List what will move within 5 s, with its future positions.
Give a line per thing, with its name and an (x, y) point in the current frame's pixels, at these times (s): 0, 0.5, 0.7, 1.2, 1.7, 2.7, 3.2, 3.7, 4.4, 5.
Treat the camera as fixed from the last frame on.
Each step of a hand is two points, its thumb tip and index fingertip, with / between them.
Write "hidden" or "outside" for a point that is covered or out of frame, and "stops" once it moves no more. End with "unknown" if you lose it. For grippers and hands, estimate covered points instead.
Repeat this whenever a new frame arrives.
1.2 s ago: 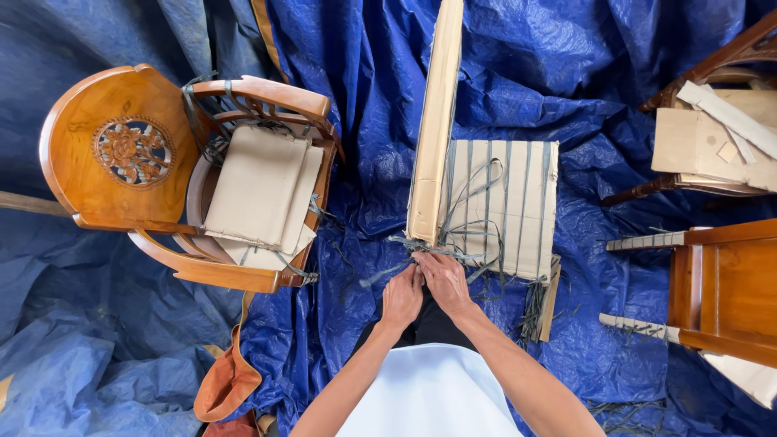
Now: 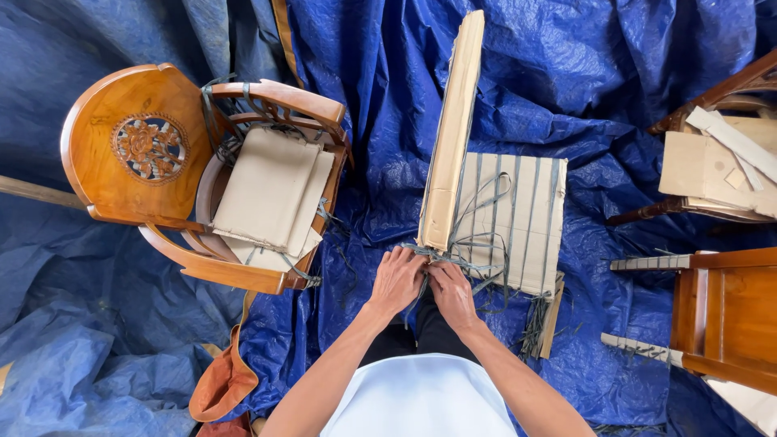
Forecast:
left hand: (419, 272)/(425, 261) (429, 262)/(423, 262) (427, 257)/(425, 258) (419, 259)/(423, 259) (402, 247)/(404, 247) (394, 234)/(394, 236) (396, 232)/(396, 234) (396, 229)/(395, 231) (421, 245)/(417, 245) (427, 248)/(425, 252)
right hand: (432, 280)/(428, 267) (440, 277)/(436, 265) (437, 276)/(437, 265) (435, 270)/(437, 267) (444, 266)/(446, 268) (468, 265)/(467, 265) (457, 259)/(475, 237) (439, 255)/(442, 262) (443, 256)/(444, 262) (446, 258)/(444, 259)

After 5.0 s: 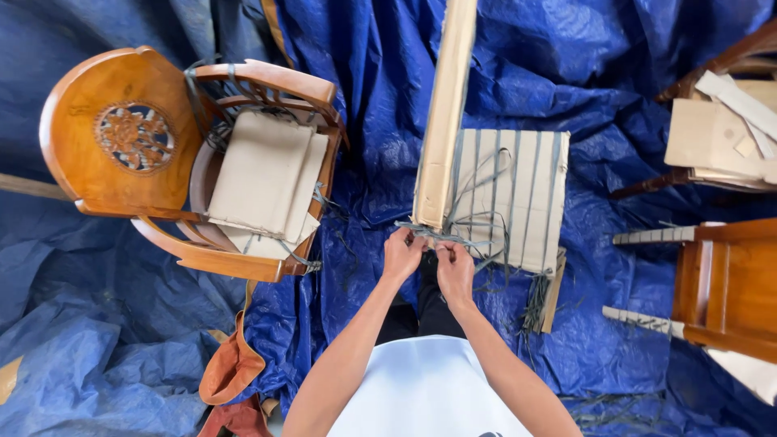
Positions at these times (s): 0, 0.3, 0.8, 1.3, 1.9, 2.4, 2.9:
right hand: (441, 246)/(440, 246) (435, 251)/(430, 254) (430, 253)/(422, 256) (434, 246)/(429, 252) (429, 237)/(426, 241) (434, 236)/(426, 242) (462, 257)/(457, 263)

